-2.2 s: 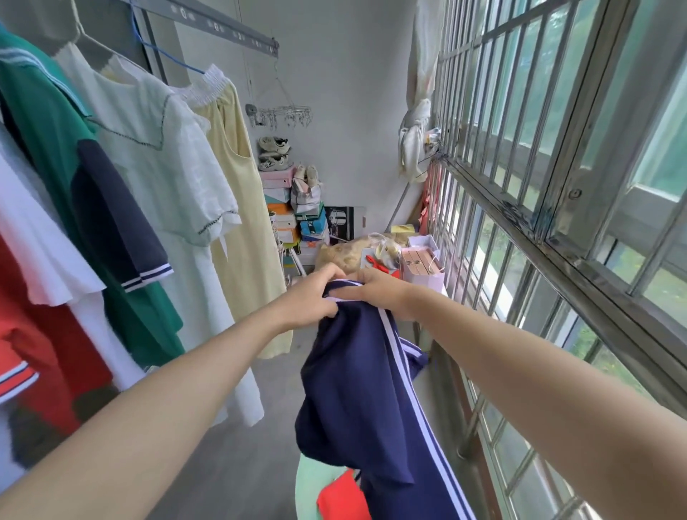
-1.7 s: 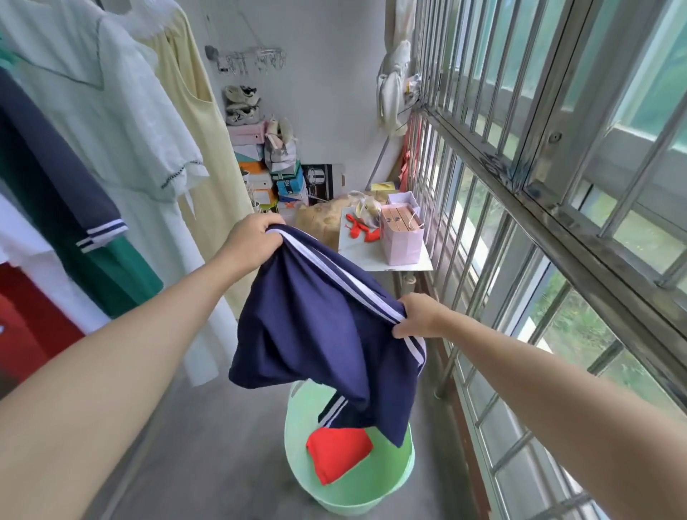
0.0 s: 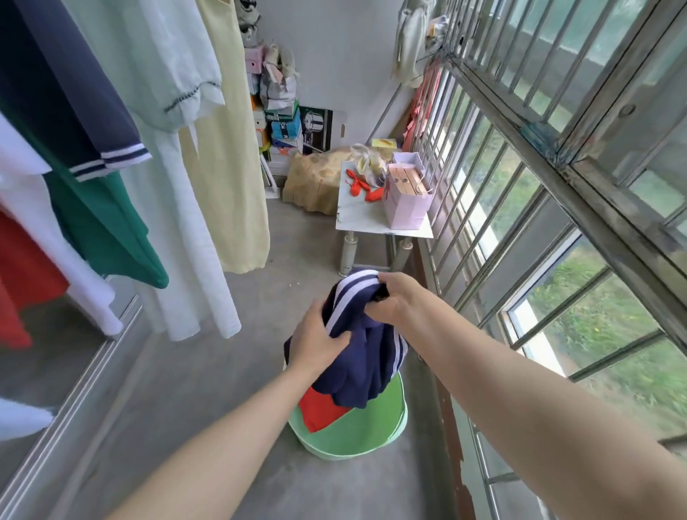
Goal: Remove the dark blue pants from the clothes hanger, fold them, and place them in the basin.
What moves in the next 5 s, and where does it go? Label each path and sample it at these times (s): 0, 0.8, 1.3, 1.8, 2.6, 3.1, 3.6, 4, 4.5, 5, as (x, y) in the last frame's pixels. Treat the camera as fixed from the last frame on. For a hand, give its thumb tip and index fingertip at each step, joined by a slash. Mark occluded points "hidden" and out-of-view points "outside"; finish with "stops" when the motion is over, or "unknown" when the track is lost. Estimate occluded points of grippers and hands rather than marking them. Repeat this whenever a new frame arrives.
dark blue pants with white stripes: (356, 348) (359, 367) (390, 339) (393, 327) (376, 341) (383, 343) (384, 342) (383, 341) (386, 325) (381, 329)
left hand: (351, 333)/(337, 308) (346, 321)/(352, 321) (376, 291)/(382, 299) (386, 272)/(390, 277) (380, 311)/(388, 303) (393, 320)/(400, 311) (395, 318)/(398, 308) (407, 311)/(403, 305) (395, 295)/(395, 285) (387, 294)/(388, 281)
right hand: (372, 278)/(371, 281) (366, 321)/(367, 300) (405, 308)/(405, 305) (407, 290)/(399, 297) (403, 312)/(401, 295) (407, 308)/(408, 295) (418, 295)/(407, 291) (410, 289)/(410, 290) (427, 301)/(434, 298) (413, 354)/(411, 339)

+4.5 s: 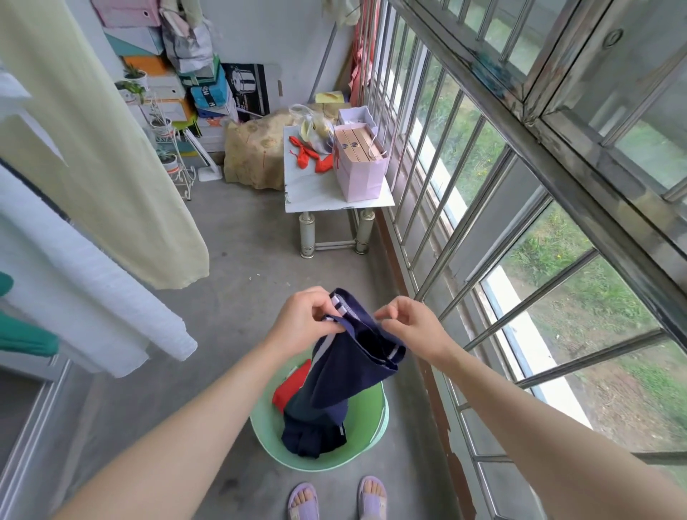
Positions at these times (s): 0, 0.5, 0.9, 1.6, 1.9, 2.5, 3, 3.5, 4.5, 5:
dark blue pants with white stripes: (338, 370) (335, 368) (331, 375) (325, 362) (332, 339) (372, 368) (350, 358) (325, 355) (331, 338) (348, 305)
left hand: (346, 327)/(342, 318) (336, 327)/(332, 318) (329, 336)/(327, 328) (282, 312)/(272, 310) (270, 248)/(260, 239) (229, 196)/(242, 200) (342, 279)/(336, 275) (327, 323)/(285, 270) (252, 255)/(255, 246) (258, 160)/(261, 146)
right hand: (386, 324)/(394, 322) (380, 384)/(375, 363) (383, 379)/(381, 376) (398, 317)/(395, 312) (409, 262)/(403, 254) (436, 262)/(439, 261) (382, 242)/(384, 231) (340, 242)/(340, 227) (382, 242)/(381, 235) (410, 184)/(396, 162)

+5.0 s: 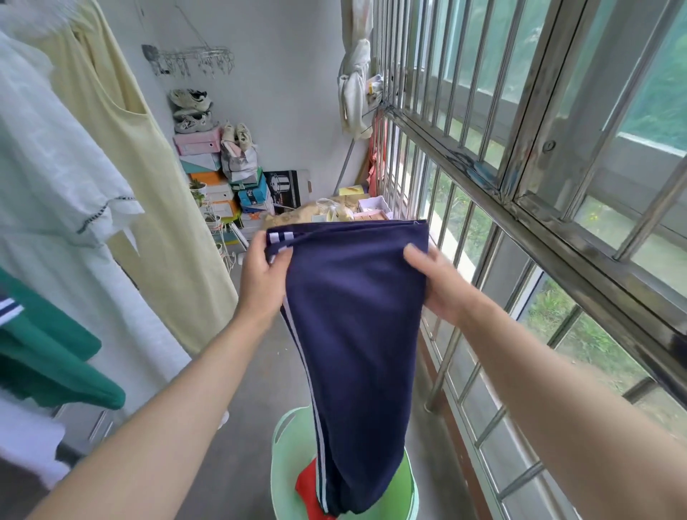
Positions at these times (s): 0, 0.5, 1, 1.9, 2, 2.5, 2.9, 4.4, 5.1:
dark blue pants with white stripes: (354, 348) (331, 357) (329, 354) (341, 396) (339, 395) (335, 409) (337, 404) (330, 384) (350, 394)
left hand: (288, 244)/(290, 234) (263, 240)/(264, 243) (228, 256)/(276, 259) (289, 341)/(302, 325) (287, 342)/(304, 332) (276, 366)/(286, 353) (292, 346)/(284, 349) (268, 289)/(285, 292) (309, 357)/(312, 352)
right hand: (394, 254)/(385, 240) (373, 321)/(365, 324) (349, 270)/(329, 279) (395, 319)/(401, 301) (395, 320)/(381, 308) (391, 358)/(383, 357) (381, 333)/(378, 338) (364, 335)/(353, 340) (383, 303)/(369, 329)

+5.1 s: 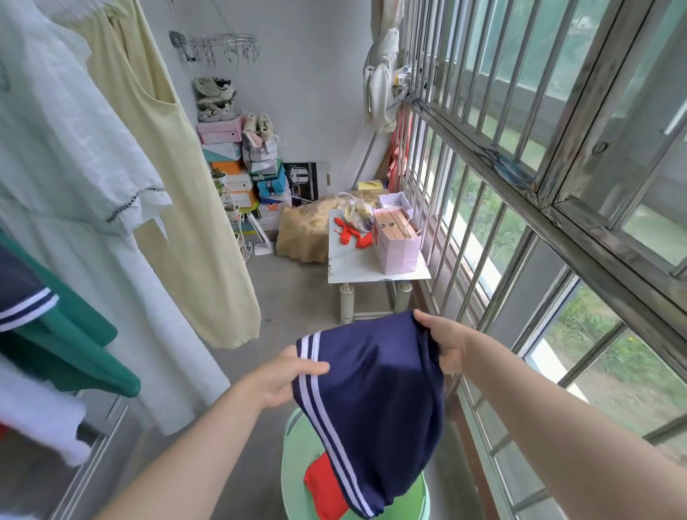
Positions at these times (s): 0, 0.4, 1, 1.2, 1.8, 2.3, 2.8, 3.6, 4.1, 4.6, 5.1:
dark blue pants with white stripes: (374, 402) (358, 417) (366, 426) (365, 432) (365, 437) (353, 402) (359, 373) (383, 388) (360, 396) (359, 413) (367, 424)
left hand: (333, 362)/(335, 356) (313, 355)/(315, 354) (302, 383)/(320, 373) (328, 401)/(323, 378) (309, 398)/(301, 391) (317, 349)/(309, 360) (310, 283)/(318, 287) (339, 349)/(346, 335) (315, 340)/(333, 330) (318, 396)/(318, 352) (312, 389)/(311, 384)
right hand: (410, 309)/(394, 335) (403, 358)/(406, 350) (398, 381)/(390, 367) (398, 359)/(382, 348) (414, 395)/(393, 380) (414, 356)/(418, 352) (399, 377)/(389, 351) (411, 282)/(396, 297) (408, 336)/(415, 307) (427, 379)/(405, 369) (439, 369)/(423, 365)

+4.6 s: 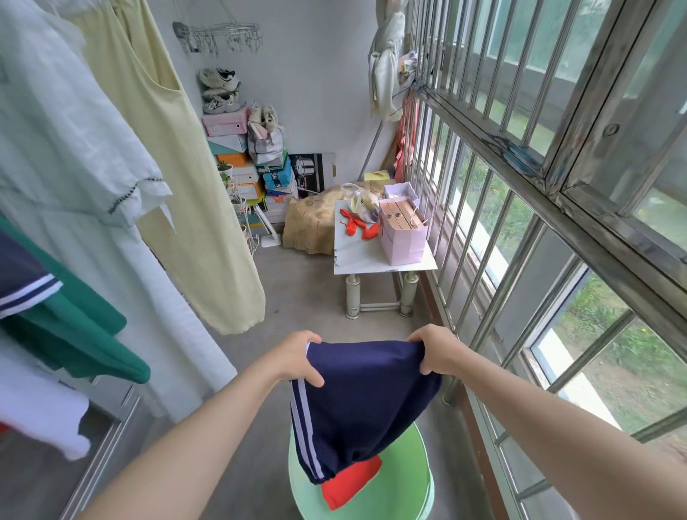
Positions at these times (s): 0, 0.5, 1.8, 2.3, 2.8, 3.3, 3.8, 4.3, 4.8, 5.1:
dark blue pants with white stripes: (360, 399) (368, 410) (374, 353) (372, 378) (365, 394) (369, 415) (349, 436) (378, 437) (375, 472) (358, 457)
left hand: (319, 382)/(319, 340) (313, 376)/(313, 370) (308, 312)/(344, 335) (322, 348)/(319, 318) (327, 370)/(327, 352) (316, 404)/(305, 394) (324, 402)/(326, 401) (335, 421)/(342, 413) (339, 471)/(340, 459) (328, 456)/(330, 446)
right hand: (427, 367)/(407, 357) (440, 356)/(424, 353) (402, 300)/(402, 315) (406, 316)/(429, 294) (424, 359)/(411, 354) (414, 362)/(410, 366) (396, 417)/(386, 391) (420, 418)/(414, 408) (402, 435)/(394, 434) (385, 433)/(377, 432)

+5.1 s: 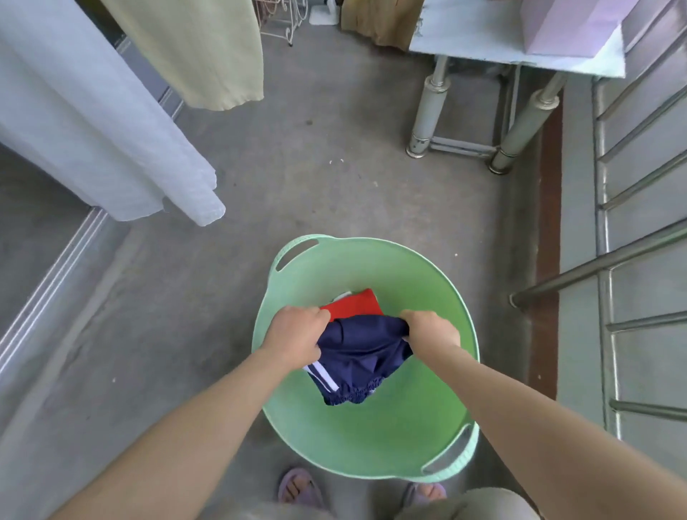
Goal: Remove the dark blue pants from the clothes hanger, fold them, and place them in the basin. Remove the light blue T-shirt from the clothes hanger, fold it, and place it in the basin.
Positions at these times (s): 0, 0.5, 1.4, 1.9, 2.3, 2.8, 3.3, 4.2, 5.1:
dark blue pants with white stripes: (360, 354) (351, 329) (349, 333) (354, 332) (351, 330) (353, 330) (354, 331) (352, 341) (352, 341)
left hand: (310, 337)/(317, 324) (324, 359)/(331, 344) (328, 348)/(316, 314) (321, 343)/(322, 306) (328, 357)/(321, 351) (321, 321)/(311, 315) (322, 328)/(313, 304) (304, 319)/(321, 318) unknown
right hand: (416, 332)/(403, 326) (388, 341)/(385, 326) (385, 322)/(381, 300) (392, 327)/(385, 297) (389, 342)/(384, 327) (376, 316)/(379, 303) (379, 315)/(386, 288) (380, 322)/(362, 319) unknown

